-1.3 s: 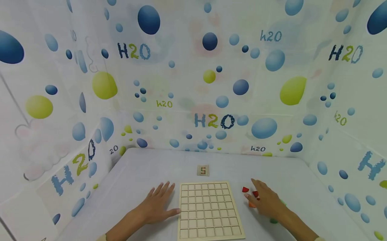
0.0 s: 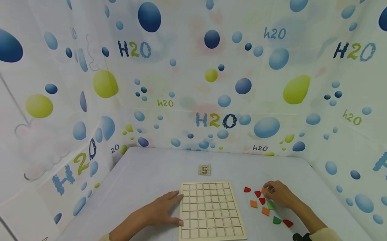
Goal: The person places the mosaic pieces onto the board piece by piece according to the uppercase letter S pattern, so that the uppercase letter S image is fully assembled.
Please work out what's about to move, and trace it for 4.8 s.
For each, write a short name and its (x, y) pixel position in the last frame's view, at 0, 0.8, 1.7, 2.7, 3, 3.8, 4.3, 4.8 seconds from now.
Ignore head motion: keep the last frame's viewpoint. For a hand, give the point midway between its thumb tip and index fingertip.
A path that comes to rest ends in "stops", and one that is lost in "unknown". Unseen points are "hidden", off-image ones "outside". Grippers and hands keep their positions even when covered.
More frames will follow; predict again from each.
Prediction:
red quarter-circle mosaic piece: (247, 189) (247, 189) (247, 190) (246, 188) (245, 188) (237, 184) (218, 188) (213, 190)
right hand: (259, 191) (258, 191) (241, 190) (241, 188) (240, 188) (229, 186) (210, 190) (207, 192)

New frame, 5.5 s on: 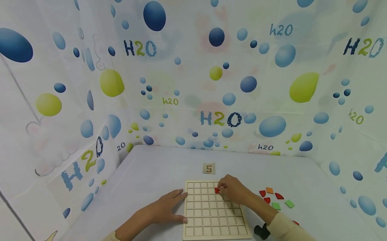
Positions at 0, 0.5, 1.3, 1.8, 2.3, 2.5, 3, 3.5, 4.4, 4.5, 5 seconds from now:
orange square mosaic piece: (270, 190) (270, 190) (270, 191) (270, 190) (263, 184) (251, 184) (220, 186) (209, 188) (210, 190) stops
right hand: (215, 190) (255, 182) (262, 191) (263, 191) (256, 185) (244, 185) (214, 187) (204, 192) (206, 193) (206, 193) (226, 187)

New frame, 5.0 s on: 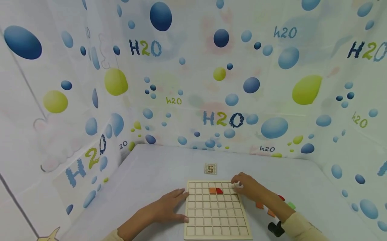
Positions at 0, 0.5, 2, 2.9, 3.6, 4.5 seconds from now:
red quarter-circle mosaic piece: (264, 194) (264, 194) (258, 192) (255, 194) (237, 185) (208, 189)
right hand: (228, 188) (259, 193) (252, 195) (250, 195) (232, 187) (202, 191)

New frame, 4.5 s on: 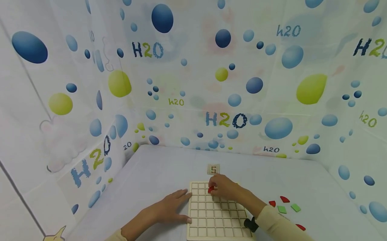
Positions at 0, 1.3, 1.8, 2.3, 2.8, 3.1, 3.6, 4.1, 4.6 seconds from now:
right hand: (205, 191) (205, 194) (232, 185) (276, 192) (286, 208) (285, 208) (287, 209) (286, 208) (283, 201)

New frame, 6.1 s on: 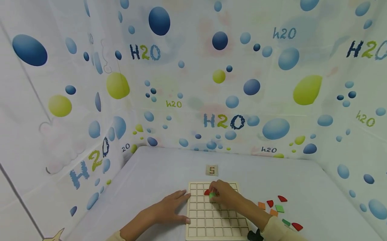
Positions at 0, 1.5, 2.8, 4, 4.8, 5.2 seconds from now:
right hand: (206, 197) (209, 198) (274, 199) (276, 202) stops

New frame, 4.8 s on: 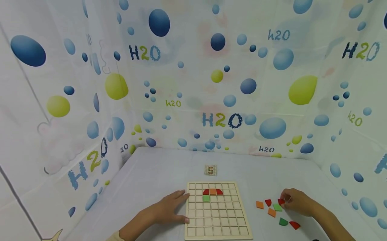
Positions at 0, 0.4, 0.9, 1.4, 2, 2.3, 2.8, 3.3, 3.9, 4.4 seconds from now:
red quarter-circle mosaic piece: (281, 202) (280, 201) (281, 202) (280, 202) (272, 194) (253, 193) (219, 198) (205, 205) stops
right hand: (276, 203) (274, 202) (274, 203) (274, 203) (265, 196) (247, 196) (213, 202) (200, 209) stops

